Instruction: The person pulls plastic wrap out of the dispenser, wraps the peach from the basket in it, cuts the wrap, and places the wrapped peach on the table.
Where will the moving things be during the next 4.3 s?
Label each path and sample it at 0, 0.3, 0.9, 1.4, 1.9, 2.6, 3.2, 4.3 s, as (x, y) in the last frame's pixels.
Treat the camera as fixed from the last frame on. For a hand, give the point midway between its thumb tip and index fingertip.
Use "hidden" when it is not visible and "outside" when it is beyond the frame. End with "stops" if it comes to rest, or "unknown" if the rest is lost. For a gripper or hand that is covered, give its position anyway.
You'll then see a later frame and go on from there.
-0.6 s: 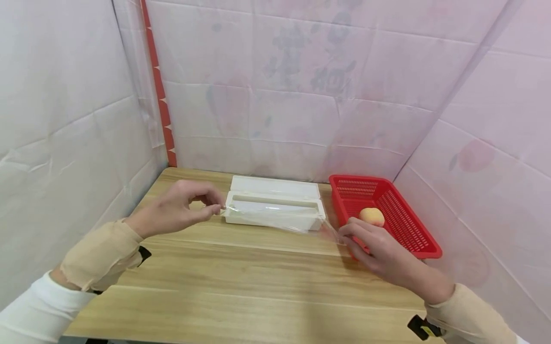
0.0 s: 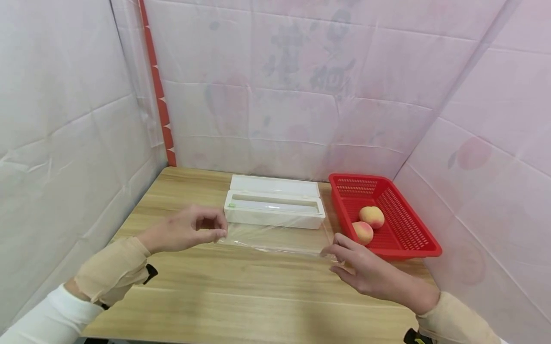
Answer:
clear plastic wrap sheet: (275, 233) (276, 239) (278, 247) (278, 253) (276, 259) (275, 263) (274, 265) (272, 267)
left hand: (230, 239) (228, 252) (224, 275) (224, 291) (225, 302) (227, 318) (228, 322) (233, 325)
right hand: (335, 269) (341, 272) (348, 282) (348, 293) (344, 304) (332, 319) (326, 321) (320, 320)

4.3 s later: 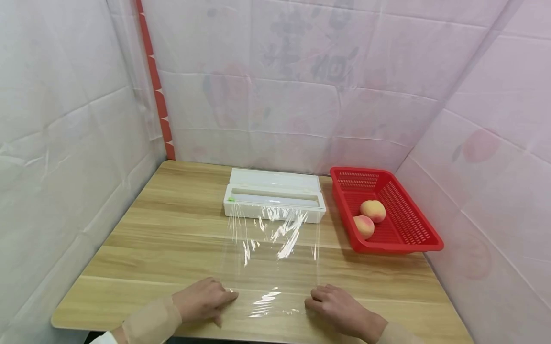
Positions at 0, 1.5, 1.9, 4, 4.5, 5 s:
yellow-pink peach: (362, 226) (362, 226) (362, 226) hidden (369, 218) (373, 211)
left hand: (233, 319) (236, 297) stops

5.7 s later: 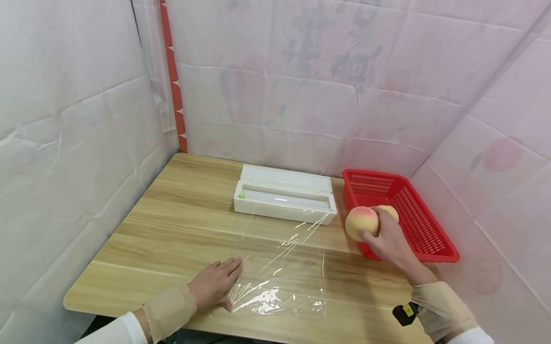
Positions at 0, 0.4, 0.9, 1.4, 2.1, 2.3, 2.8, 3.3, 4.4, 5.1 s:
clear plastic wrap sheet: (281, 264) (280, 263) (280, 263) (280, 262) (280, 261) (280, 261) (279, 260) (279, 261) (279, 260) (280, 252)
yellow-pink peach: (362, 224) (337, 233) (307, 245) (289, 257) (277, 268) stops
right hand: (375, 222) (346, 232) (312, 247) (294, 259) (285, 270) (284, 272) (283, 273) (283, 273) (318, 320) (326, 310)

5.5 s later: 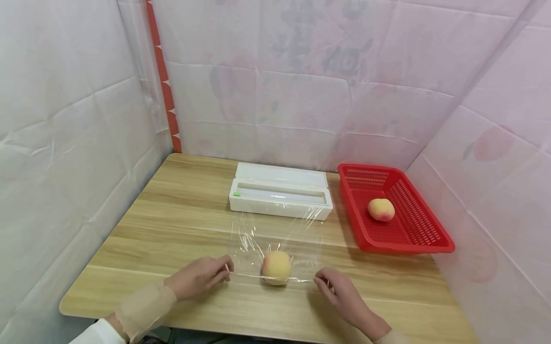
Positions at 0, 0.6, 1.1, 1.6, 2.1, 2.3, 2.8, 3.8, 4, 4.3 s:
clear plastic wrap sheet: (277, 246) (277, 246) (276, 245) (276, 244) (275, 241) (276, 240) (275, 237) (276, 232) stops
yellow-pink peach: (276, 268) (276, 268) (277, 267) (276, 265) (275, 259) (275, 258) (274, 255) (276, 246) (276, 243) (277, 240)
left hand: (236, 278) (245, 264) (293, 279) (292, 267) (291, 255) (291, 251) (290, 245) (290, 254) (289, 250) (289, 245)
right hand: (324, 287) (320, 280) (320, 280) (319, 273) (296, 274) (292, 269) (290, 260) (288, 246) (287, 243) (287, 241)

